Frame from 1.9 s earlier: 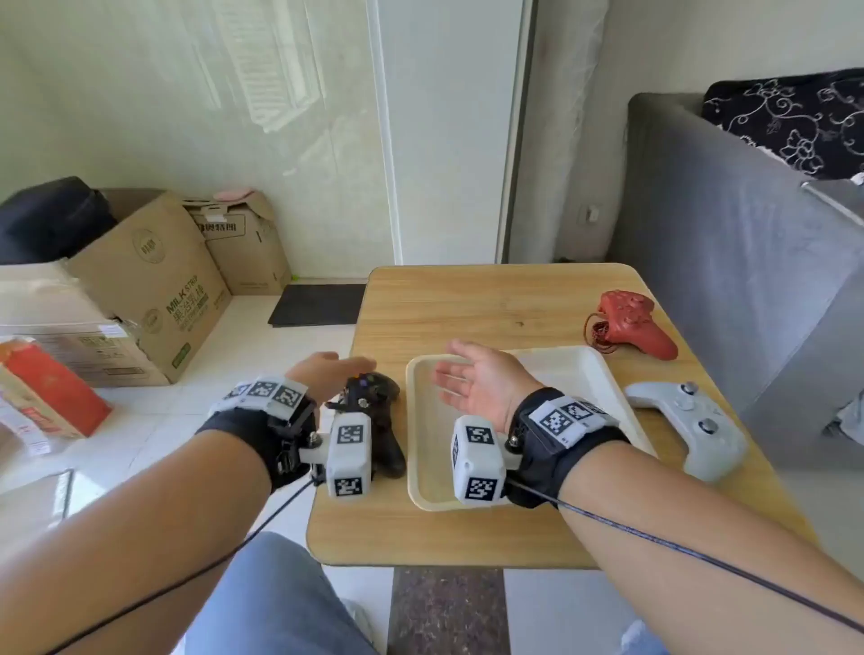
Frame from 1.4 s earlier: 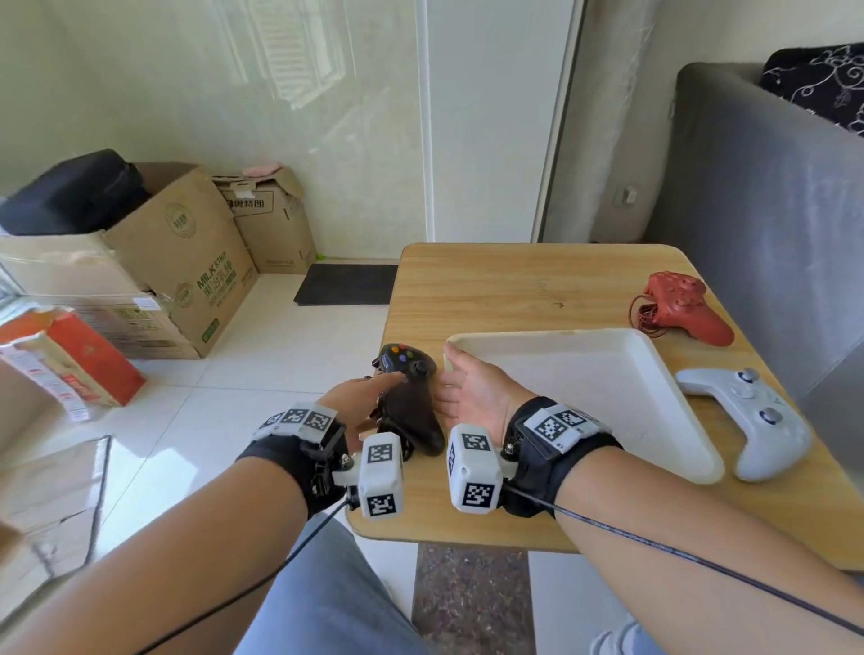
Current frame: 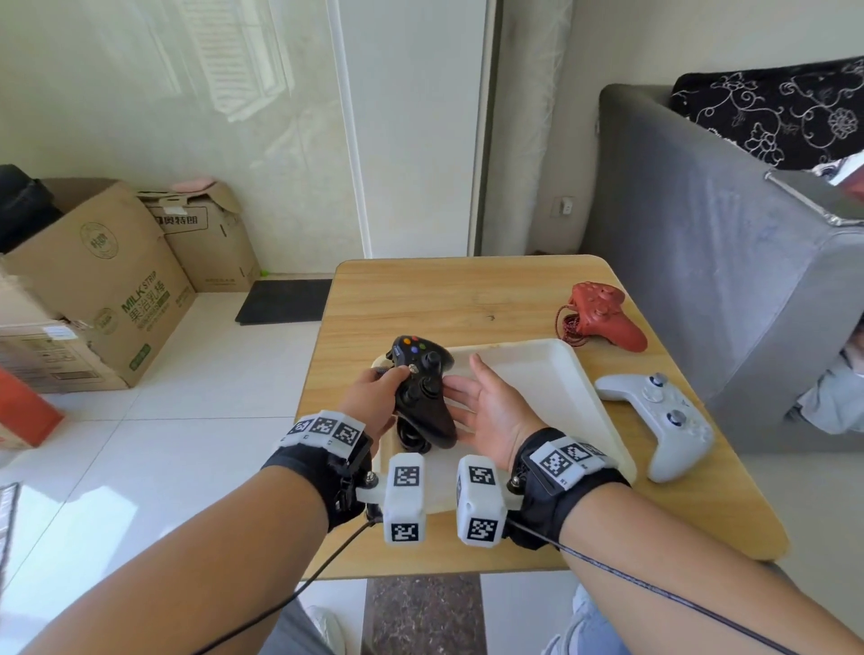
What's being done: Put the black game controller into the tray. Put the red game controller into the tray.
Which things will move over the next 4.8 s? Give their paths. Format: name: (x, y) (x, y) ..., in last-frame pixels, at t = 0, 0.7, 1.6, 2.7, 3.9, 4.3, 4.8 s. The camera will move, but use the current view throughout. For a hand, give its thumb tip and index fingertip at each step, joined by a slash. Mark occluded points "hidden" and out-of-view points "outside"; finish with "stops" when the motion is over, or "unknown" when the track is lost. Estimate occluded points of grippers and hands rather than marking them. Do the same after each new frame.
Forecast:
black game controller: (424, 386) (425, 391) (408, 374) stops
red game controller: (603, 313) (603, 313) (603, 313) (603, 317) (534, 354) (510, 384) (504, 392)
left hand: (405, 367)/(404, 373) (413, 377)/(403, 378) (514, 276)/(498, 273) (613, 284)/(578, 317) (530, 335)/(513, 351) (511, 356)/(489, 374) (500, 341)/(492, 369)
right hand: (468, 355)/(436, 381) (471, 356)/(438, 382) (603, 265)/(567, 291) (624, 290)/(615, 318) (551, 339)/(541, 349) (521, 368)/(510, 377) (514, 378)/(506, 386)

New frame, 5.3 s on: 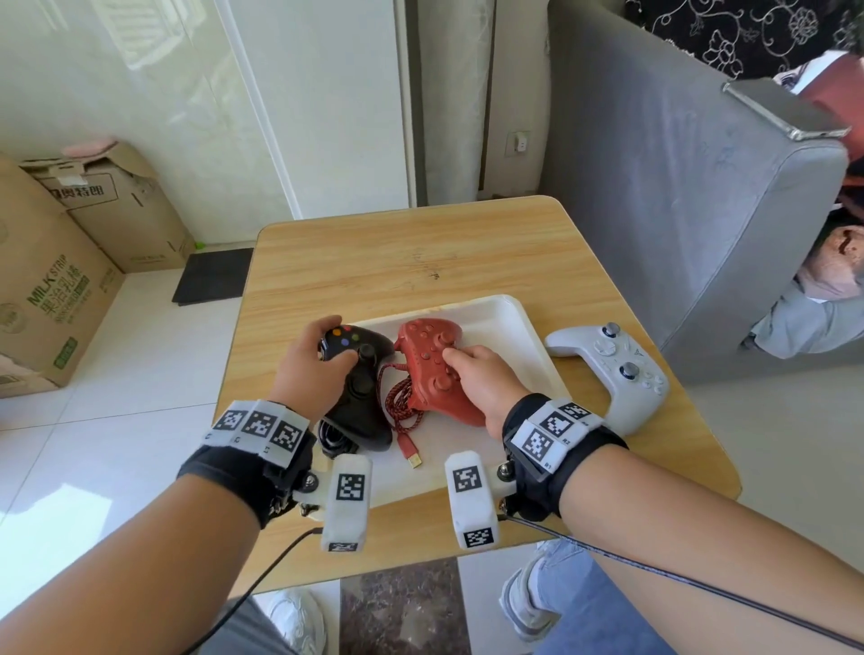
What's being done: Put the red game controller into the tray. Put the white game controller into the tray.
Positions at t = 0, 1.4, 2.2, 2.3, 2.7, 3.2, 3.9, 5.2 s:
black game controller: (358, 382) (350, 362) stops
red game controller: (432, 363) (452, 383) stops
white game controller: (618, 363) (599, 350) (589, 321) (565, 316) (504, 333) (498, 292) (496, 342) (493, 360)
left hand: (352, 350)/(345, 317) (521, 296)/(525, 287) (511, 296)/(517, 298) (507, 284)/(508, 288) (496, 269)/(482, 300) (479, 260)/(456, 269) (513, 379)/(480, 349) (306, 293)/(319, 274)
right hand: (444, 345)/(444, 352) (580, 342)/(627, 311) (586, 349)/(628, 281) (563, 350)/(601, 269) (515, 376)/(525, 270) (526, 319)/(556, 316) (491, 363)/(506, 337) (526, 295)/(521, 319)

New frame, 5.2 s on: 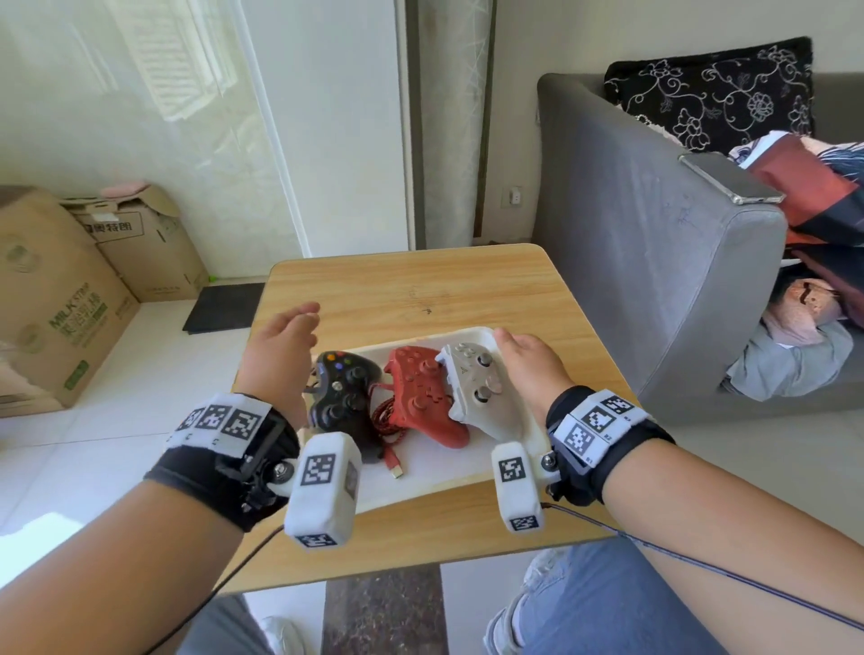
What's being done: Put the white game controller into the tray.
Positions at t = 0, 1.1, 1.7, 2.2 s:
black game controller: (344, 396) (344, 396) (282, 302) (284, 276)
red game controller: (420, 390) (420, 390) (363, 313) (351, 290)
white game controller: (475, 386) (475, 386) (418, 314) (398, 291)
white plastic tray: (424, 419) (424, 419) (367, 342) (357, 319)
left hand: (311, 316)/(324, 301) (304, 404)/(306, 406) (255, 310)/(263, 315) (259, 290)/(269, 296)
right hand: (501, 326)/(499, 348) (497, 360)/(502, 367) (447, 301)/(450, 310) (423, 276)/(430, 284)

